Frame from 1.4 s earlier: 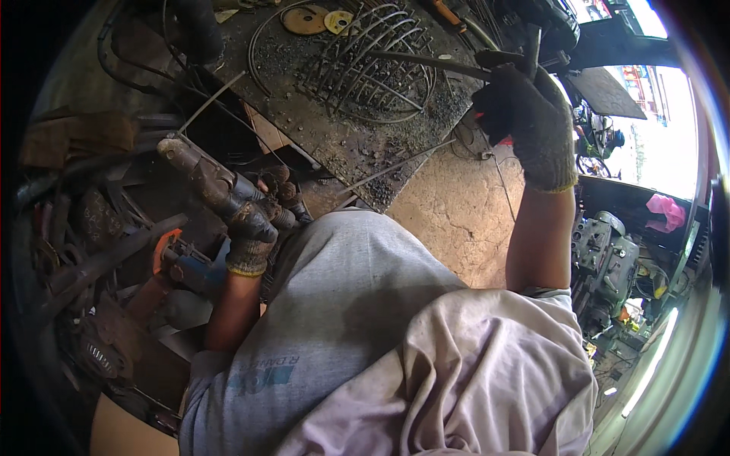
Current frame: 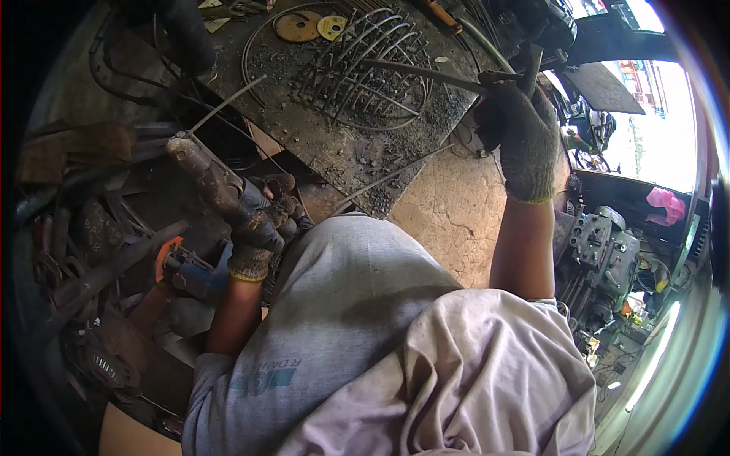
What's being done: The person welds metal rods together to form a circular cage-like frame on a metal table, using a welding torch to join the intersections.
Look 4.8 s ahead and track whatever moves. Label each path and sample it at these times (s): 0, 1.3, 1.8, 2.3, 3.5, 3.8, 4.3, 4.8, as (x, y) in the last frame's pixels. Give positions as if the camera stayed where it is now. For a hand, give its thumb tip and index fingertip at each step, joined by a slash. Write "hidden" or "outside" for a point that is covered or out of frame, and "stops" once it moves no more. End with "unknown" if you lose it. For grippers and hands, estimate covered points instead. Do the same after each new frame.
welding electrode holder with rod: (213, 182) (248, 168) (262, 159) (272, 156) (287, 149) stops
left hand: (250, 199)/(270, 188) (255, 189)/(267, 182) (281, 187)/(278, 174) (289, 182)/(285, 174) (300, 182)/(293, 168) (291, 177)/(287, 167) (298, 178)/(289, 166) (299, 182)/(285, 166)

